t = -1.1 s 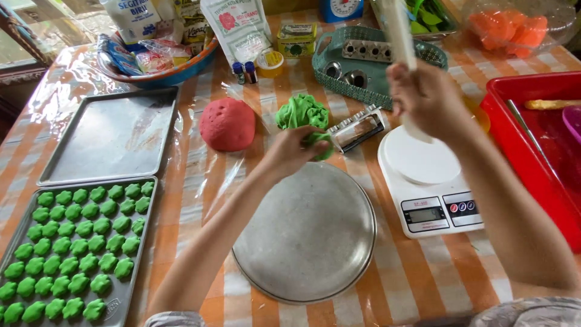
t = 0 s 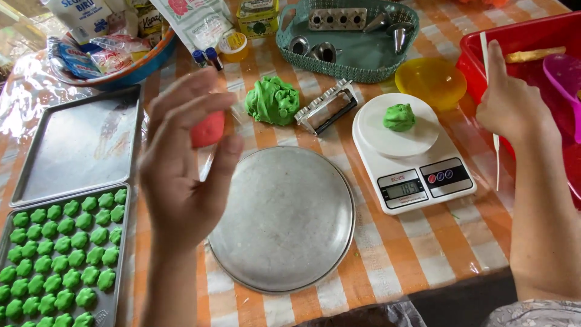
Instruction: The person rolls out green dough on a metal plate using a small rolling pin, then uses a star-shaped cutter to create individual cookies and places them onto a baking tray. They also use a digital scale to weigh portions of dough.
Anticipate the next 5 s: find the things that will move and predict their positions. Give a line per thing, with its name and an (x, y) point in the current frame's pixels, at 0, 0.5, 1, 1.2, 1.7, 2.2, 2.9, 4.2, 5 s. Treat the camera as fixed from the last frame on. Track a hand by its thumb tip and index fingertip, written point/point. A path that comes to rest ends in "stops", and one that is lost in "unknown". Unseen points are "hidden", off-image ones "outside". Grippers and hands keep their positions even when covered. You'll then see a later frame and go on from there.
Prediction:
white plastic spatula: (491, 111) (491, 141) (506, 138) (537, 109) (460, 100) (217, 15) (228, 61) (528, 60) (499, 109)
small green dough scrap: hidden hidden hidden hidden hidden hidden (248, 122) hidden (407, 109)
left hand: (236, 134)/(231, 100) (141, 138)/(131, 117) (200, 112)/(196, 96) (251, 100)/(245, 80) (276, 114)/(268, 90) (264, 125)/(253, 119) (262, 133)/(244, 121) (420, 119)/(422, 107) (147, 79)/(149, 66)
right hand: (491, 109)/(499, 42) (484, 125)/(486, 61) (492, 110)/(502, 90) (531, 68)/(532, 57) (483, 10)/(483, 32) (206, 11)/(201, 27) (215, 60)/(222, 74) (572, 7)/(543, 35) (456, 40)/(467, 39)

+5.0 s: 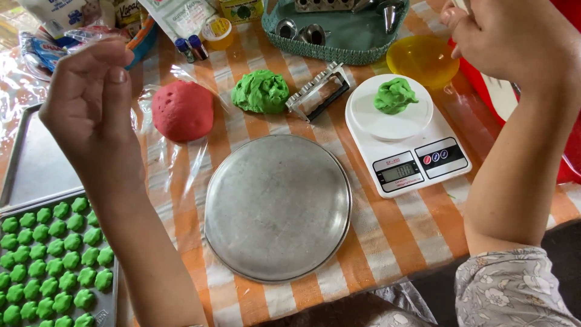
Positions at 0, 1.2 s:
white plastic spatula: (495, 84) (475, 97)
right hand: (450, 11)/(462, 10) (481, 107)/(486, 107)

